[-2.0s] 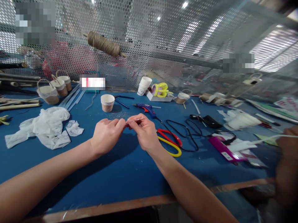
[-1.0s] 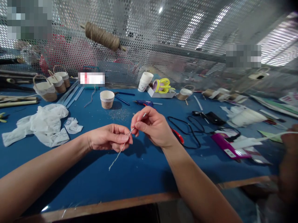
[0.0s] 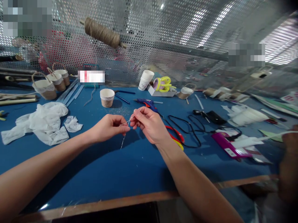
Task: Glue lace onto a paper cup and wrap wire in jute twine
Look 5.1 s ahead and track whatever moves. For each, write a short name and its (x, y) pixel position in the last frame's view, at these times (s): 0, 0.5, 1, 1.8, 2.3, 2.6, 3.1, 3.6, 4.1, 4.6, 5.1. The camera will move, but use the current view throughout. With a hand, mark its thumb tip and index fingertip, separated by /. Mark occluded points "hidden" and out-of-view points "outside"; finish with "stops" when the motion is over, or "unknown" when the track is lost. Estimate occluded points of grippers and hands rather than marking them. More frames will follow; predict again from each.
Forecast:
thin wire wrapped in jute twine: (129, 122) (129, 129) (127, 124) (133, 131) (127, 127) (125, 126) (126, 123) (128, 126) (128, 119) (129, 126) (127, 120)
left hand: (166, 129)/(160, 132) (169, 130)/(161, 130) (161, 123)/(160, 125) (168, 130)/(166, 137) (163, 131)/(155, 132) (161, 128)/(153, 131) (163, 128)/(155, 129) (166, 135)/(160, 132) (158, 127)/(158, 129) (165, 129)/(159, 131) (160, 121)/(157, 128)
right hand: (169, 110)/(170, 116) (161, 120)/(165, 121) (161, 122)/(164, 119) (177, 121)/(181, 124) (166, 125)/(165, 126) (163, 124)/(163, 129) (163, 118)/(164, 115) (164, 119)/(170, 120) (164, 116)/(170, 118) (165, 117)/(170, 119) (163, 114)/(168, 117)

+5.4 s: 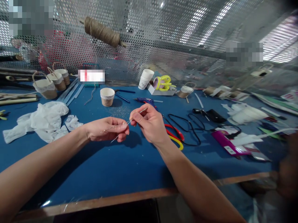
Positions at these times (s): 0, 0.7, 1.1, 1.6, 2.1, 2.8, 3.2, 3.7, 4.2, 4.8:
thin wire wrapped in jute twine: (129, 122) (128, 121) (129, 124) (130, 119) (132, 120) (131, 123) (131, 119) (133, 120) (134, 122) (134, 118)
left hand: (164, 126)/(162, 133) (161, 123)/(156, 129) (167, 125)/(161, 134) (164, 117)/(161, 127) (167, 127)/(158, 132) (169, 127)/(164, 137) (165, 121)/(162, 130) (167, 129)/(160, 133) (165, 127)/(169, 135) (165, 126)/(159, 132)
right hand: (168, 112)/(173, 114) (165, 112)/(169, 115) (169, 113)/(174, 115) (169, 108)/(174, 113) (170, 109)/(175, 113) (171, 109)/(175, 113) (170, 107)/(174, 112) (170, 108)/(175, 113) (175, 107)/(178, 111) (172, 106)/(177, 110)

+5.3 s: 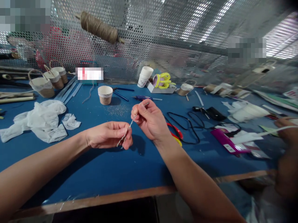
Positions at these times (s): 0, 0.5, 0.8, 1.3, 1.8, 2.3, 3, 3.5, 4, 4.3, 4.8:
thin wire wrapped in jute twine: (132, 121) (132, 116) (133, 118) (133, 116) (134, 118) (134, 116) (132, 114) (135, 118) (134, 111) stops
left hand: (167, 130)/(161, 137) (161, 117)/(162, 126) (165, 126)/(163, 135) (165, 123)/(166, 131) (167, 132)/(160, 137) (162, 124)/(165, 133) (162, 120)/(163, 128) (169, 132)/(163, 141) (166, 125)/(159, 127) (160, 121)/(155, 124) (161, 119)/(162, 128)
right hand: (173, 104)/(178, 109) (174, 102)/(179, 107) (175, 102)/(179, 107) (176, 102)/(180, 106) (172, 103)/(177, 108) (177, 101)/(181, 105) (175, 100)/(179, 105) (178, 101)/(181, 106) (178, 99)/(182, 103) stops

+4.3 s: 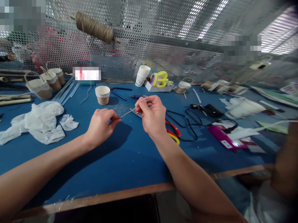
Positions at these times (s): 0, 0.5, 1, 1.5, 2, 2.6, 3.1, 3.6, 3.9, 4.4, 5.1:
left hand: (157, 121)/(153, 123) (158, 118)/(160, 127) (158, 122)/(153, 127) (161, 124)/(161, 135) (164, 123)/(156, 134) (161, 118)/(160, 127) (160, 120)/(154, 121) (155, 118)/(152, 121) (157, 117)/(155, 117) (160, 121)/(154, 126) (161, 124)/(154, 130)
right hand: (175, 98)/(178, 102) (176, 97)/(180, 102) (173, 99)/(176, 103) (179, 96)/(183, 101) (179, 96)/(183, 101) (180, 94)/(184, 99) (181, 93)/(184, 101) (160, 107)/(163, 111) (163, 106)/(165, 109) (161, 110)/(164, 113) (172, 99)/(171, 105)

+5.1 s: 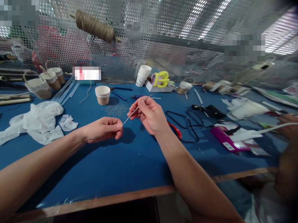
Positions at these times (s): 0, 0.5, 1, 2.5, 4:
left hand: (160, 125)/(154, 131) (162, 128)/(154, 133) (160, 128)/(153, 133) (154, 122)/(151, 127) (159, 125)/(158, 130)
right hand: (172, 100)/(171, 106) (171, 100)/(170, 104) (166, 106)/(165, 109) (158, 109)/(162, 114) (158, 117)/(165, 117)

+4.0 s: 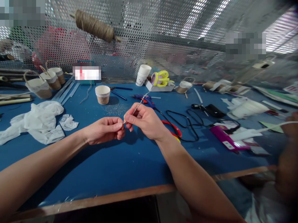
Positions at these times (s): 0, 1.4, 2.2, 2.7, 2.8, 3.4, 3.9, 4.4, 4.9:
thin wire wrapped in jute twine: (134, 111) (130, 111) (127, 115) (123, 116) (124, 117) (123, 117) (123, 117) (122, 116) (121, 123)
left hand: (159, 124)/(158, 130) (160, 129)/(155, 130) (159, 130)/(154, 131) (160, 119)/(158, 126) stops
right hand: (158, 116)/(165, 116) (157, 115)/(161, 117) (167, 102)/(168, 108) (160, 107)/(161, 114) (160, 107)/(162, 114) (160, 107)/(161, 115) (160, 106)/(160, 115) (160, 108)/(157, 111) (166, 104)/(162, 108)

